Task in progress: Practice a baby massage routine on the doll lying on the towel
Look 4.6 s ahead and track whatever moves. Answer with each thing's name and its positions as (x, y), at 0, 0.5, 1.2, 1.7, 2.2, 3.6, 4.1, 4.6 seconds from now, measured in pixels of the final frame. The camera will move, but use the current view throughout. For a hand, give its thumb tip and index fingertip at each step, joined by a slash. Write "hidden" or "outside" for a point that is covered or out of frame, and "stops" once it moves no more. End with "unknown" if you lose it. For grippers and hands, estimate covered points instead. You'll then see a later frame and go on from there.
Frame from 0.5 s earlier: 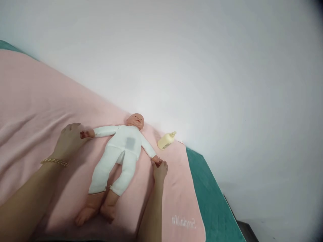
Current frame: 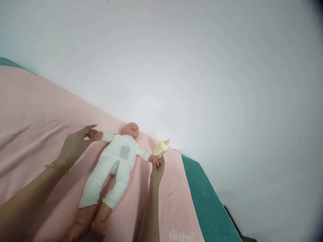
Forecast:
left hand: (94, 133)/(95, 126) (118, 152)/(122, 154) (111, 141)/(106, 136) unknown

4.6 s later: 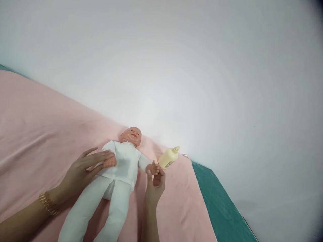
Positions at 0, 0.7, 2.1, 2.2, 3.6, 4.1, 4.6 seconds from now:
left hand: (106, 163)/(111, 157) (109, 169)/(120, 166) (81, 142)/(80, 140) (88, 145)/(90, 140) (110, 163)/(114, 158) (71, 139)/(81, 137) unknown
right hand: (151, 172)/(154, 164) (127, 175)/(124, 169) (165, 172)/(163, 167) (163, 171)/(164, 165) (137, 173)/(140, 163) (165, 172)/(163, 168) (165, 171)/(164, 168)

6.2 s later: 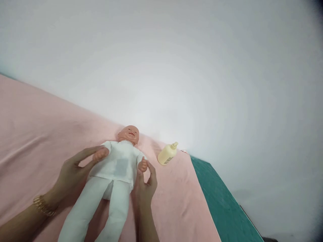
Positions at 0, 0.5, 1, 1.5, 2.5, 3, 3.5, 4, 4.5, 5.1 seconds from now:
right hand: (141, 170)/(145, 161) (166, 170)/(161, 169) (165, 168)/(165, 164) (130, 175)/(130, 168) (129, 173)/(127, 166) (165, 167)/(163, 166) (162, 165)/(165, 163) (136, 173)/(141, 164) (129, 173)/(124, 166) (129, 172)/(124, 165)

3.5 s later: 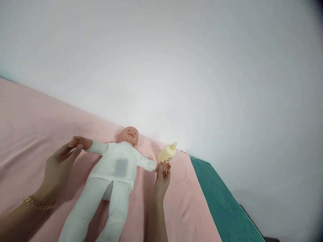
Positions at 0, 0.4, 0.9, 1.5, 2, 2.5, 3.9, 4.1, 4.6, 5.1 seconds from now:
right hand: (162, 166)/(165, 164) (136, 173)/(141, 164) (129, 173)/(124, 166) (129, 173)/(124, 165) (157, 166)/(161, 164) (166, 169)/(163, 166) unknown

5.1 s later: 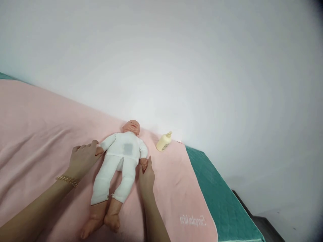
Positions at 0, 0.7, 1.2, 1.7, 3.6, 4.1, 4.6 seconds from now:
left hand: (98, 149)/(97, 148) (112, 126)/(106, 120) (123, 122)/(119, 127) (122, 122)/(119, 125) (115, 128)/(112, 123) (124, 119)/(122, 126) (124, 121)/(121, 128)
right hand: (143, 166)/(150, 156) (152, 142)/(151, 139) (132, 125)/(132, 123) (148, 129)/(146, 130) (156, 139)/(154, 139) (150, 127)/(152, 126) (146, 128)/(148, 127)

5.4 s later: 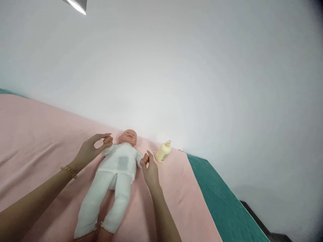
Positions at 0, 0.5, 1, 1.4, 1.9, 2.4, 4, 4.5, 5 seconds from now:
left hand: (110, 143)/(110, 136) (85, 166)/(86, 161) (82, 164)/(86, 156) (100, 136)/(101, 132) unknown
right hand: (143, 162)/(147, 151) (137, 189)/(148, 172) (140, 183)/(148, 171) (151, 152)/(150, 149) (145, 140)/(145, 140) unknown

